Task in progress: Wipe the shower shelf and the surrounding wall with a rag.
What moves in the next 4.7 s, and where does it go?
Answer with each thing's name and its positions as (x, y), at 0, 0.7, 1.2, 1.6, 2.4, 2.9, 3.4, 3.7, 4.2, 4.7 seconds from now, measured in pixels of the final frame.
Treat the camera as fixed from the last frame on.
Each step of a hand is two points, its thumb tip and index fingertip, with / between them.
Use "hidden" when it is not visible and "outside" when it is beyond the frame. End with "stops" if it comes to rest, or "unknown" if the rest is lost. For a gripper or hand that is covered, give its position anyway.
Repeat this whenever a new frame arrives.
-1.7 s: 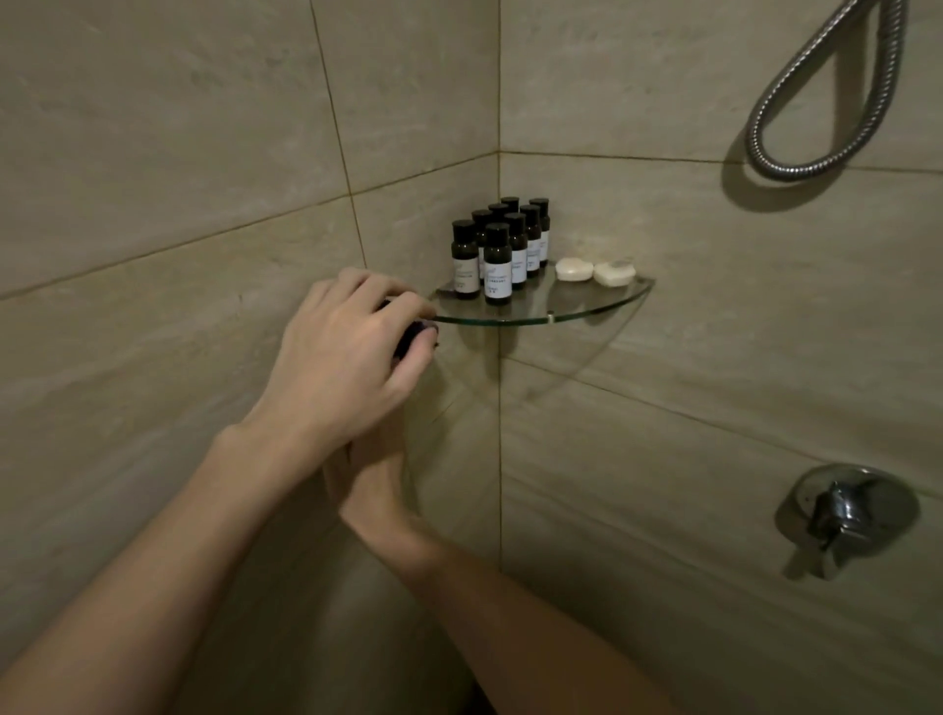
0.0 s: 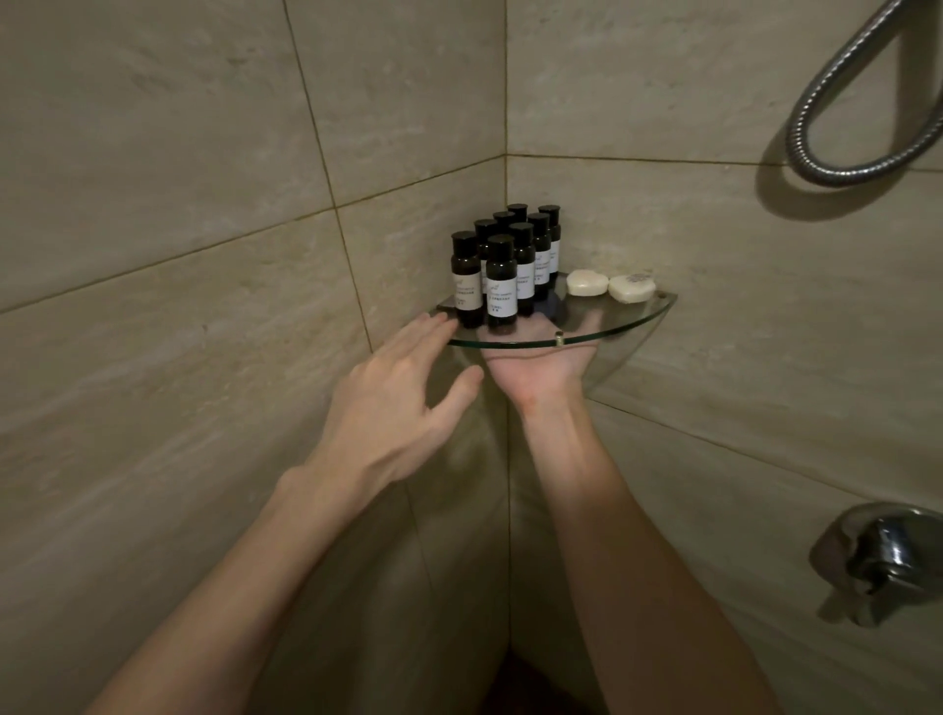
dark navy rag: (533, 307) (658, 340) (490, 428) (441, 427) (430, 585) outside outside (438, 619) (435, 613) (424, 585)
left hand: (470, 368)/(454, 314) (477, 364)/(456, 315) (412, 475)/(413, 432) (418, 446)/(403, 435) (417, 496)/(394, 495) (390, 656)/(376, 641) (357, 648)/(352, 650) (357, 646)/(381, 638) (350, 681)/(369, 654) (396, 639)/(412, 604)
right hand: (579, 301)/(529, 269) (746, 337)/(665, 323) (538, 417)/(509, 407) (382, 468)/(405, 430) (409, 565)/(425, 570) outside (412, 680)/(375, 672) (447, 604)/(440, 602) (428, 617)/(442, 602) (436, 593)/(435, 573)

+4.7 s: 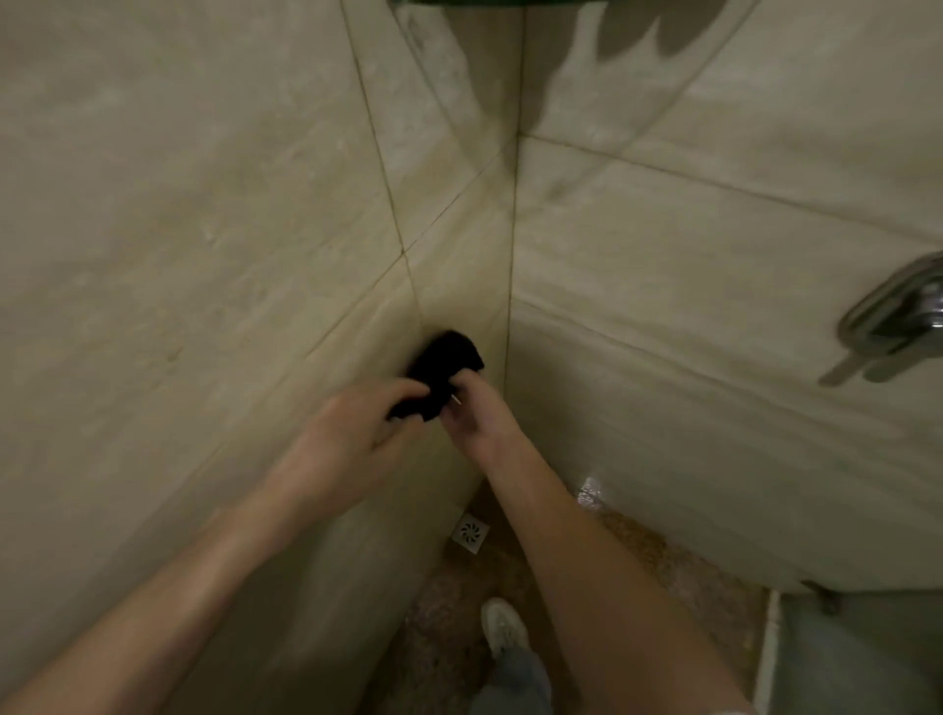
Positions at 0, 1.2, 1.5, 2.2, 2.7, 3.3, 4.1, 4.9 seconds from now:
dark navy rag: (439, 372) (511, 101) (639, 107) outside (856, 168) outside outside outside
left hand: (419, 413)/(431, 384) (546, 110)/(525, 106) (686, 133)/(660, 130) outside (883, 157)/(851, 155) outside unknown
right hand: (449, 384)/(445, 368) (759, 151)/(739, 125) (867, 138)/(837, 123) outside outside outside outside outside

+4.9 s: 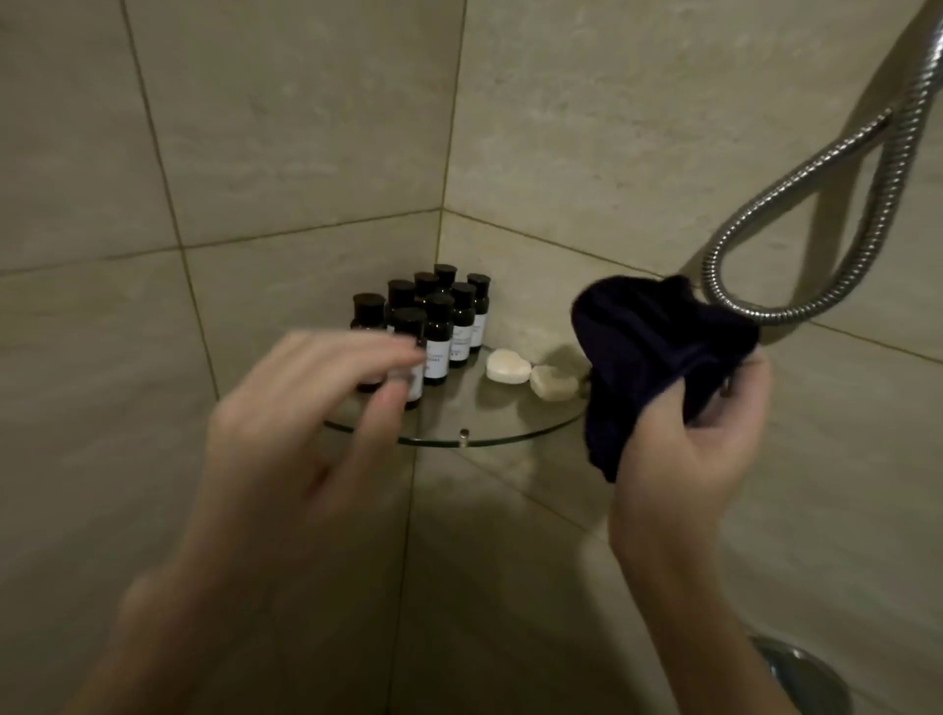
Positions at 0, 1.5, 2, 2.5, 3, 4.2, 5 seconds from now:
dark navy rag: (656, 361) (468, 431) (548, 467) (692, 467) (659, 440) outside hidden
left hand: (386, 381)/(413, 354) (347, 463)/(360, 468) (405, 445)/(414, 433) (621, 417)/(558, 384) (598, 416)/(566, 373) outside unknown
right hand: (644, 359)/(690, 314) (495, 436)/(458, 394) (569, 436)/(536, 402) (718, 441)/(697, 419) (675, 408)/(657, 388) outside unknown

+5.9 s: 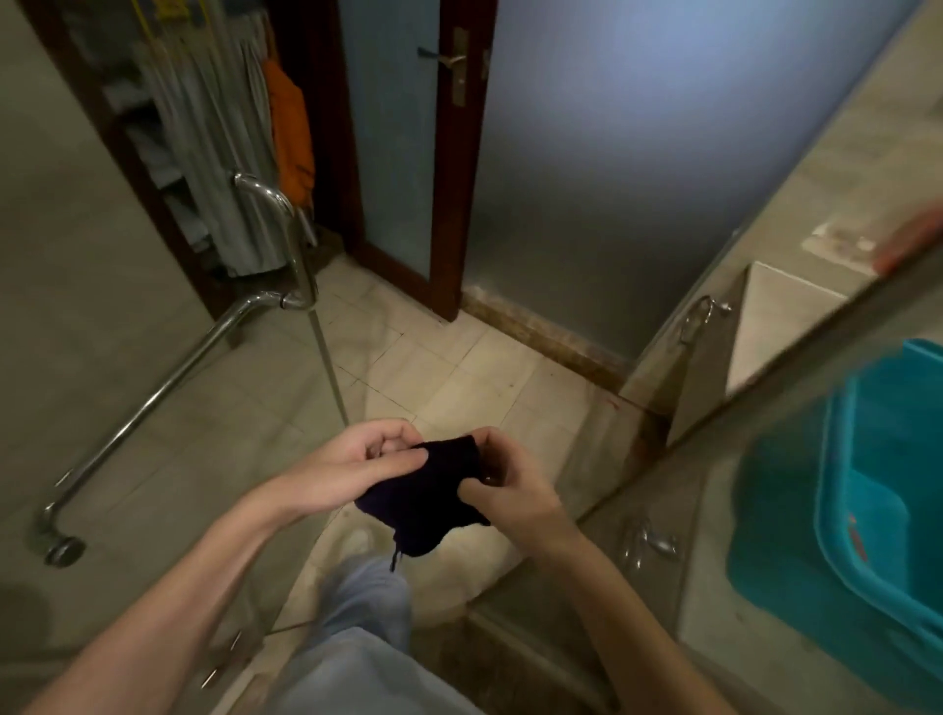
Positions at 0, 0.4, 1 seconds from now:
dark navy rag: (427, 494) (450, 314) (611, 283)
left hand: (428, 449)/(426, 468) (462, 295)/(463, 295) (598, 277)/(605, 276)
right hand: (467, 487)/(459, 463) (469, 319)/(471, 308) (638, 291)/(642, 286)

